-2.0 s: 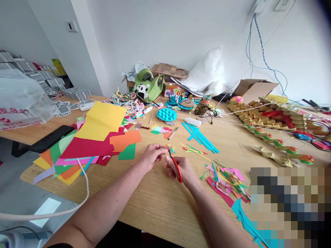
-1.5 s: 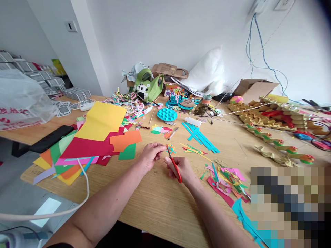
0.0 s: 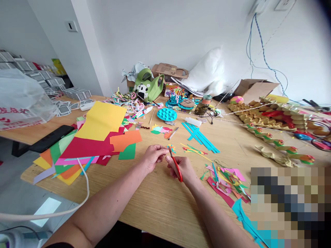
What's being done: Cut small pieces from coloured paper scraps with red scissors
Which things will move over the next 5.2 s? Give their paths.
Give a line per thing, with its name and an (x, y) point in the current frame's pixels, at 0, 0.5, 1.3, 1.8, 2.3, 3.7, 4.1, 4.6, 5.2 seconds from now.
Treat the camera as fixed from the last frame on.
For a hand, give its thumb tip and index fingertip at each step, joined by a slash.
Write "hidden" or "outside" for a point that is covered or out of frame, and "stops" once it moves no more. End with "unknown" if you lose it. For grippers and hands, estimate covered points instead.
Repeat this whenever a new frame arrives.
red-handled scissors: (175, 164) (176, 164) (175, 164) (175, 165) (175, 165) (175, 165) (175, 165) (183, 160) (190, 158)
left hand: (170, 151)/(167, 153) (170, 152)/(167, 153) (170, 151)/(167, 153) (169, 152)/(167, 153) (169, 151)/(166, 153) (169, 151)/(166, 152) (168, 151)/(167, 152) (168, 149)/(165, 151) (154, 153)/(153, 154)
right hand: (163, 157)/(169, 169) (163, 157)/(169, 169) (163, 158)/(170, 169) (163, 158)/(170, 170) (163, 158)/(170, 170) (163, 159)/(170, 171) (163, 159)/(171, 171) (173, 150)/(176, 162) (183, 147)/(181, 156)

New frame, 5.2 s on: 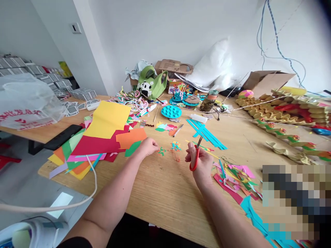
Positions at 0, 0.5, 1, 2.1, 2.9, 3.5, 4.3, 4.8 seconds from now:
red-handled scissors: (196, 154) (195, 154) (179, 159) (202, 184) (215, 157) (250, 196) (218, 192) (230, 178)
dark red paper rectangle: (229, 189) (229, 189) (229, 189) (229, 189) (229, 189) (229, 189) (229, 189) (231, 178)
left hand: (159, 150)/(158, 151) (155, 150)/(156, 151) (154, 142)/(156, 143) (148, 135)/(149, 133) (152, 136)/(152, 135) (149, 135)/(148, 133) stops
right hand: (189, 144)/(186, 153) (188, 143)/(186, 154) (180, 155)/(179, 158) (201, 178)/(200, 177) (217, 159)/(213, 158) (239, 185)/(240, 182) (221, 188)/(217, 192) (226, 172)/(229, 177)

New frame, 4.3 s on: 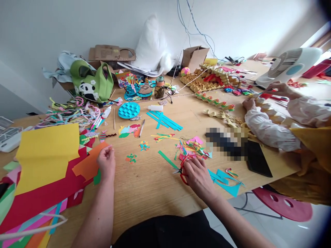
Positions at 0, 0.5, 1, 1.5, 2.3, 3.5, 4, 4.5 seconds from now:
red-handled scissors: (184, 171) (188, 156) (215, 152) (188, 152) (171, 128) (166, 118) (216, 109) (168, 136)
dark red paper rectangle: (184, 158) (189, 154) (196, 159) (174, 163) (154, 141) (133, 124) (104, 117) (104, 116)
left hand: (113, 149)/(112, 146) (113, 148)/(112, 145) (111, 147)/(110, 144) (173, 155)/(168, 158) (156, 140)/(153, 140) (132, 128)/(130, 129) (106, 122)/(102, 123) (107, 122)/(102, 123)
right hand: (185, 167)/(183, 171) (185, 152)/(188, 155) (201, 149)/(203, 148) (173, 150)/(178, 152) (157, 133)/(162, 130) (154, 118)/(157, 116) (201, 99)/(206, 97) (165, 136)/(164, 137)

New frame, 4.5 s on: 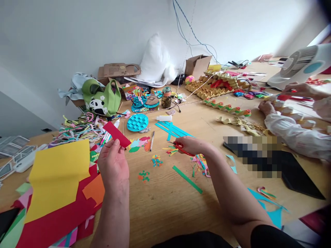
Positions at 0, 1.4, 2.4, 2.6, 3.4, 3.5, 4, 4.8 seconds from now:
red-handled scissors: (182, 149) (184, 150) (188, 146) (188, 148) (189, 147) (189, 145) (191, 142) (173, 139)
dark red paper rectangle: (117, 134) (121, 134) (121, 134) (121, 134) (122, 134) (121, 134) (121, 134) (148, 138)
left hand: (120, 141)/(115, 142) (123, 140)/(119, 142) (122, 140)/(119, 141) (123, 140)/(119, 141) (123, 140)/(119, 142) (123, 140)/(119, 142) (123, 140)/(119, 141) (149, 143)/(147, 144)
right hand: (179, 150)/(178, 150) (181, 154)/(181, 153) (183, 151)/(182, 151) (185, 152)/(184, 152) (184, 151)/(184, 151) (184, 149)/(183, 149) (187, 146)/(185, 146) (161, 141)/(163, 140)

